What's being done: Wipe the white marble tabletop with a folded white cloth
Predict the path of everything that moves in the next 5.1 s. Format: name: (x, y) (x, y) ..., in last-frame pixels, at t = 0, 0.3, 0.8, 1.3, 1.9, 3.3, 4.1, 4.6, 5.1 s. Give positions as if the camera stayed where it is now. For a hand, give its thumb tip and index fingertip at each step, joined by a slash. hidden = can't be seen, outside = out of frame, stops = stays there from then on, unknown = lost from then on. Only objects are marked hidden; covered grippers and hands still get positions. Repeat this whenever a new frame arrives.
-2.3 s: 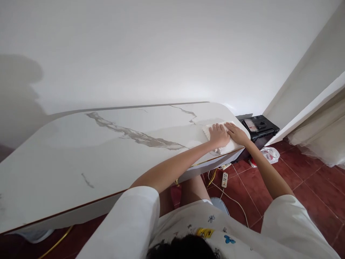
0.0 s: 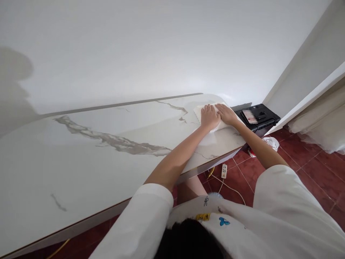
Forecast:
folded white cloth: (212, 119) (218, 129) (226, 133) (223, 119) (213, 105) (135, 135) outside outside (24, 141)
left hand: (217, 112)/(214, 106) (223, 123)/(219, 116) (233, 128)/(228, 121) (228, 113)/(225, 110) (215, 98)/(214, 97) (127, 131)/(133, 125) outside outside (7, 132)/(21, 121)
right hand: (217, 111)/(214, 105) (223, 121)/(219, 115) (231, 124)/(227, 118) (228, 112)/(224, 107) (217, 98)/(214, 94) (134, 128)/(137, 123) outside outside (14, 131)/(21, 125)

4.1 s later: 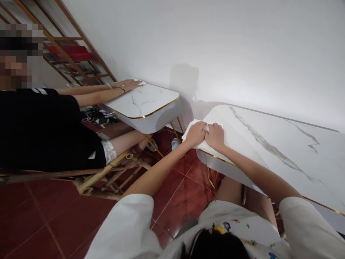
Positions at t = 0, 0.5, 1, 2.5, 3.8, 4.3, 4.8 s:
folded white cloth: (204, 137) (209, 121) (218, 112) (220, 125) (221, 144) (227, 123) (228, 112)
left hand: (203, 130)/(208, 126) (210, 114)/(214, 113) (218, 107)/(221, 104) (221, 119)/(226, 117) (222, 136)/(226, 131) (227, 117)/(230, 116) (229, 107)/(231, 107)
right hand: (208, 130)/(207, 128) (214, 116)/(214, 115) (221, 107)/(221, 106) (224, 120)/(225, 117) (225, 137)/(226, 131) (231, 119)/(230, 116) (232, 108)/(231, 107)

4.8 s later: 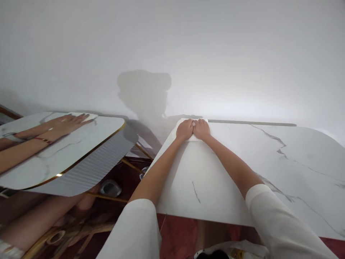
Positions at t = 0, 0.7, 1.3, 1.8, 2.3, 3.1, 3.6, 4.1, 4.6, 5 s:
folded white cloth: (193, 130) (202, 126) (194, 150) (186, 178) (190, 193) (207, 152) (206, 133) (208, 126) (219, 127) (215, 139)
left hand: (192, 124)/(195, 123) (202, 122)/(206, 121) (194, 144)/(199, 137) (186, 168)/(191, 156) (189, 186)/(193, 169) (206, 147)/(210, 143) (206, 128)/(209, 126) (209, 121)/(211, 121) (219, 123)/(222, 122) (215, 134)/(218, 130)
right hand: (195, 125)/(195, 122) (206, 123)/(205, 120) (197, 145)/(199, 138) (189, 172)/(192, 158) (195, 188)/(195, 172) (210, 147)/(208, 139) (210, 128)/(209, 123) (212, 122)/(210, 119) (223, 124)/(221, 120) (219, 136)/(218, 129)

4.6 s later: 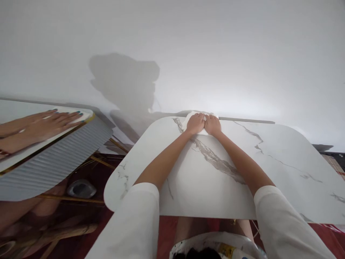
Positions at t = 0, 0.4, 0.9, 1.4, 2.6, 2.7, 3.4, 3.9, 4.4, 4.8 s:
folded white cloth: (202, 124) (196, 136) (185, 160) (179, 188) (199, 136) (200, 133) (206, 124) (209, 126) (207, 141) (206, 155)
left hand: (202, 119)/(206, 118) (196, 131)/(201, 127) (185, 154)/(190, 144) (178, 180)/(183, 164) (199, 131)/(202, 129) (199, 128)/(202, 126) (206, 118)/(208, 117) (208, 122)/(210, 119) (208, 137)/(211, 132) (206, 151)/(209, 144)
right hand: (206, 120)/(205, 116) (200, 132)/(200, 126) (189, 156)/(191, 145) (182, 183)/(185, 167) (203, 132)/(201, 125) (203, 129)/(201, 122) (210, 119)/(207, 115) (213, 122)/(210, 117) (212, 138)/(210, 130) (211, 153)/(210, 142)

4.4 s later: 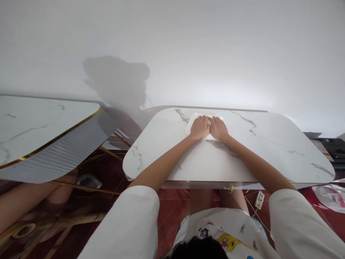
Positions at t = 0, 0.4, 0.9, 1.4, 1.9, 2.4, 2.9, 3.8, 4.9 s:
folded white cloth: (206, 127) (206, 138) (203, 158) (213, 164) (214, 139) (212, 126) (210, 118) (215, 115) (211, 161)
left hand: (207, 123)/(209, 120) (206, 135)/(208, 129) (203, 155)/(205, 144) (215, 159)/(214, 148) (216, 135)/(216, 131) (213, 121)/(214, 120) (211, 112)/(212, 111) (216, 111)/(217, 110) (212, 156)/(214, 145)
right hand: (210, 124)/(209, 118) (210, 136)/(209, 128) (208, 155)/(206, 144) (219, 159)/(215, 148) (220, 135)/(215, 128) (216, 122)/(214, 120) (214, 113)/(212, 110) (220, 111)/(218, 108) (218, 158)/(216, 146)

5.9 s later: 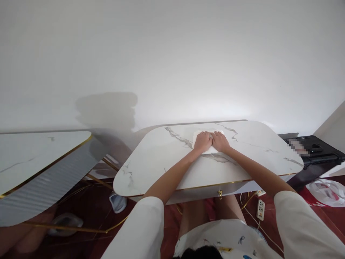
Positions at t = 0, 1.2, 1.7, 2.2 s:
folded white cloth: (209, 142) (204, 127) (209, 130) (209, 148)
left hand: (210, 138)/(212, 136) (205, 123)/(206, 123) (209, 127)/(210, 124) (209, 144)/(210, 140)
right hand: (213, 138)/(211, 134) (208, 123)/(206, 122) (212, 127)/(210, 123) (213, 144)/(210, 138)

